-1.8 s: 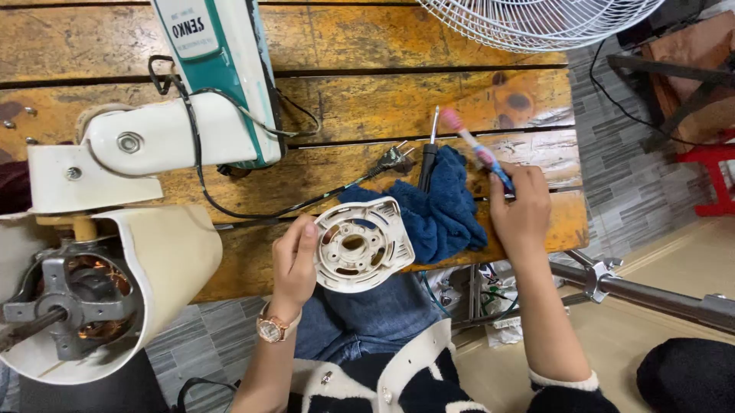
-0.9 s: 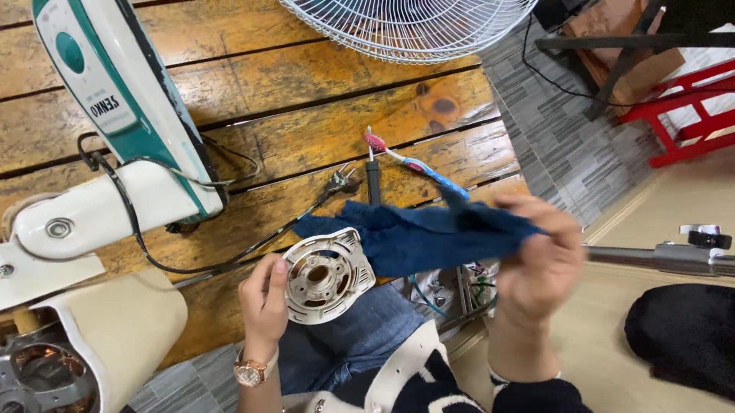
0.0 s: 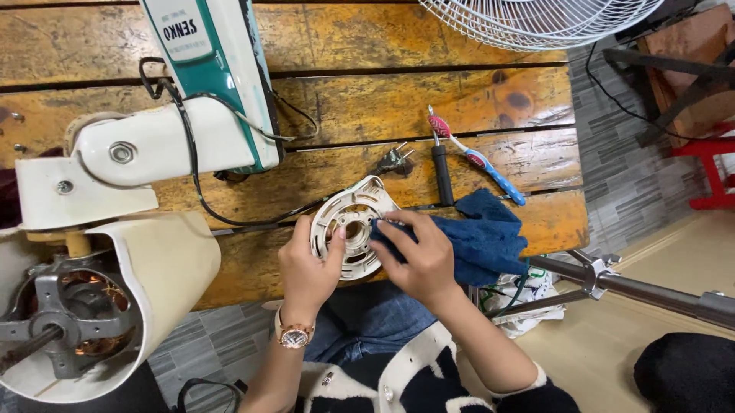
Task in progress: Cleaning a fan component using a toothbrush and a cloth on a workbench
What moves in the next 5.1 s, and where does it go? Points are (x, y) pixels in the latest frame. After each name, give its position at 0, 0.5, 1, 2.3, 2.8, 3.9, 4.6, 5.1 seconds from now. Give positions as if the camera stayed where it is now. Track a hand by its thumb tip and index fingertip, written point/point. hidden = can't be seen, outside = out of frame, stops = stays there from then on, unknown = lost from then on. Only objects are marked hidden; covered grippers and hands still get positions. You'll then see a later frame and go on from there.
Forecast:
white round plastic fan motor cover: (354, 229) (357, 227) (357, 227) (358, 225) (357, 236) (364, 281) (372, 313) (377, 321)
blue cloth: (477, 241) (470, 235) (470, 231) (479, 227) (488, 244) (451, 249) stops
left hand: (339, 225)/(327, 235) (348, 225)/(330, 227) (348, 220)/(332, 217) (352, 221)/(333, 220) (344, 236)/(340, 221) (338, 295)/(328, 260) (351, 319)/(358, 296) (358, 323)/(367, 311)
right hand: (370, 238)/(375, 224) (380, 246)/(375, 242) (380, 239)/(379, 235) (382, 233)/(379, 222) (418, 242)/(413, 238) (471, 279)/(475, 273) (422, 297)/(436, 279) (419, 290)/(421, 278)

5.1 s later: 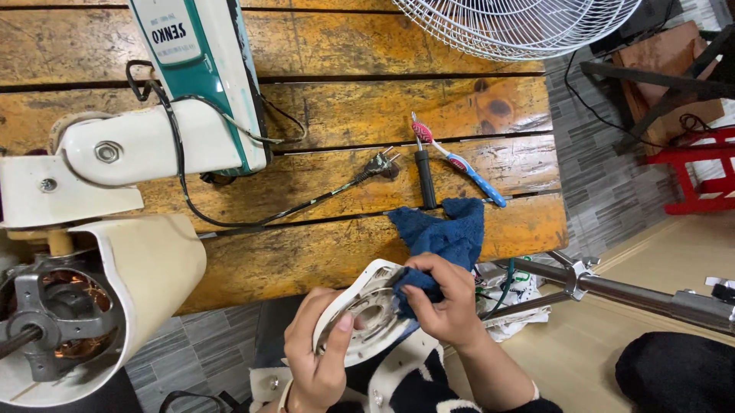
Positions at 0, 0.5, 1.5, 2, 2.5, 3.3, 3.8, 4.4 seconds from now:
white round plastic fan motor cover: (365, 313) (372, 314) (363, 316) (380, 319) (354, 305) (360, 307) (365, 318) (370, 318)
left hand: (346, 315)/(355, 304) (353, 321)/(358, 303) (344, 309)/(356, 308) (365, 310)/(376, 308) (326, 293)/(335, 286) (347, 304)/(350, 300) (353, 310)/(360, 313) (359, 303)/(367, 304)
right hand: (406, 285)/(408, 274) (411, 293)/(408, 278) (405, 308)/(398, 260) (403, 284)/(417, 285) (470, 287)/(465, 240) (396, 297)/(385, 260) (396, 296)/(404, 292) (398, 294)/(395, 275)

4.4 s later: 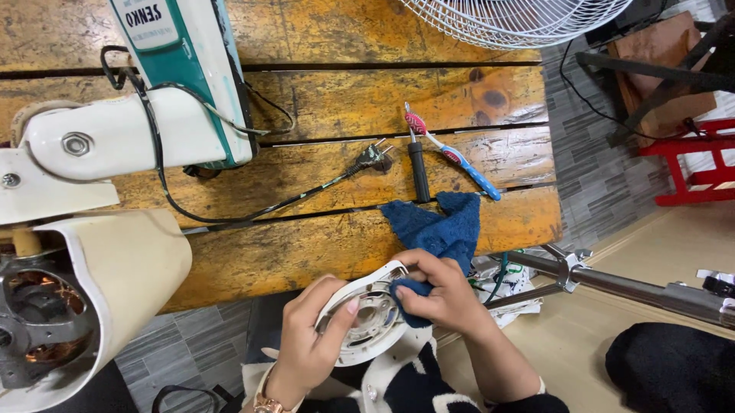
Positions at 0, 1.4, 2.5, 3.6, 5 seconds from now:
white round plastic fan motor cover: (365, 313) (359, 262) (334, 258) (340, 269) (373, 306)
left hand: (354, 299)/(362, 300) (340, 286)/(329, 245) (336, 277)/(320, 254) (328, 283)/(327, 265) (366, 315)/(366, 298)
right hand: (394, 289)/(390, 269) (421, 260)/(413, 244) (465, 243)/(461, 242) (444, 280)/(453, 261) (418, 285)/(419, 282)

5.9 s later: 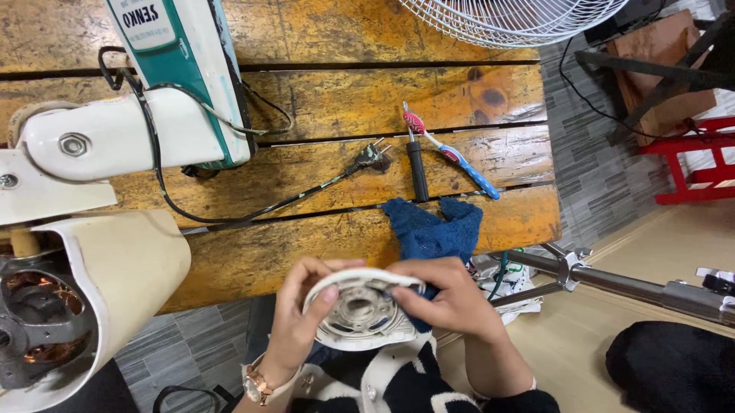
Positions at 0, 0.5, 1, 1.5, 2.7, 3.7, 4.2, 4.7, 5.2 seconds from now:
white round plastic fan motor cover: (361, 307) (347, 302) (342, 297) (330, 292) (340, 299) (339, 301) (342, 302) (342, 298) (350, 307)
blue cloth: (434, 239) (430, 250) (497, 250) (434, 228) (430, 236) stops
left hand: (338, 289)/(338, 282) (326, 280)/(329, 262) (313, 282)/(312, 270) (299, 281)/(298, 272) (331, 289)/(333, 274) (319, 291)/(321, 279) (331, 292)/(333, 280) stops
right hand: (390, 291)/(380, 279) (456, 263)/(443, 238) (626, 242)/(663, 225) (378, 239)/(376, 221) (402, 277)/(385, 257) (409, 276)/(385, 259) (399, 284)/(385, 263) (400, 276)/(383, 253) (399, 275)/(384, 252)

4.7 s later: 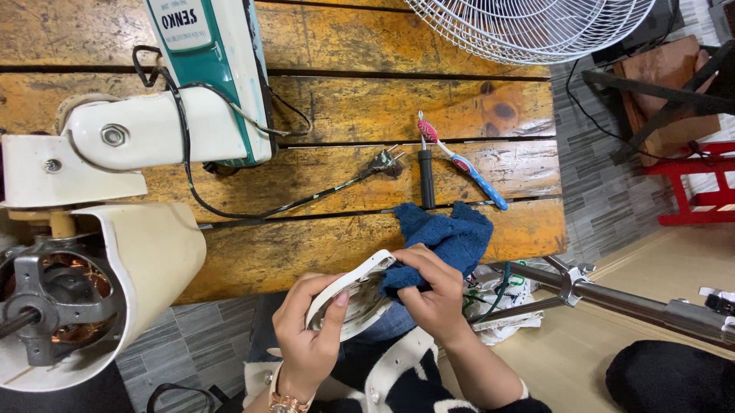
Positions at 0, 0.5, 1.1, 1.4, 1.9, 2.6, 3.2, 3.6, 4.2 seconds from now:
white round plastic fan motor cover: (353, 297) (359, 306) (362, 312) (363, 313) (368, 315) (369, 314) (371, 307) (373, 307) (387, 318)
left hand: (342, 293)/(344, 281) (345, 294)/(347, 282) (353, 300)/(354, 291) (353, 303)/(356, 294) (357, 308)/(357, 296) (353, 304)/(359, 292) (360, 307)/(364, 293) (363, 311)/(366, 294) (378, 330)/(379, 310)
right hand: (408, 279)/(393, 255) (408, 278)/(394, 254) (408, 286)/(400, 267) (410, 288)/(405, 273) (412, 283)/(403, 275) (414, 283)/(406, 263) (415, 293)/(397, 252) (404, 277)/(391, 263) (417, 284)/(402, 274)

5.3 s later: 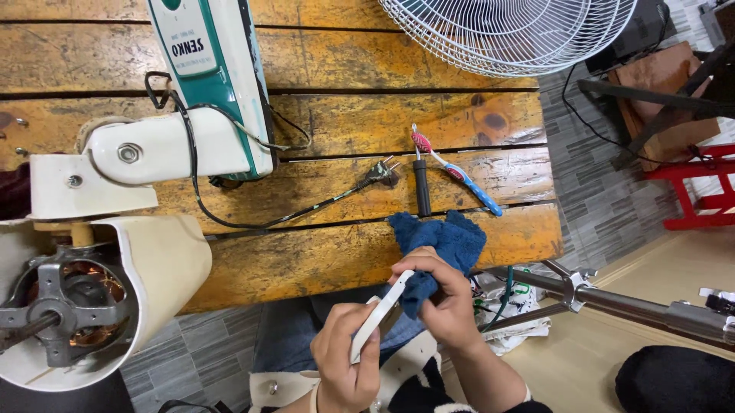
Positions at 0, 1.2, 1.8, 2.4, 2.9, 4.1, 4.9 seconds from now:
left hand: (371, 329)/(375, 307) (346, 302)/(353, 293) (349, 309)/(357, 300) (352, 312)/(362, 299) (354, 316)/(364, 300) (371, 330)/(378, 302) (358, 306)/(369, 291)
right hand: (423, 301)/(395, 270) (453, 259)/(420, 254) (424, 291)/(405, 269) (418, 290)/(404, 271) (413, 291)/(393, 262) (402, 271)/(398, 267) (441, 259)/(425, 248)

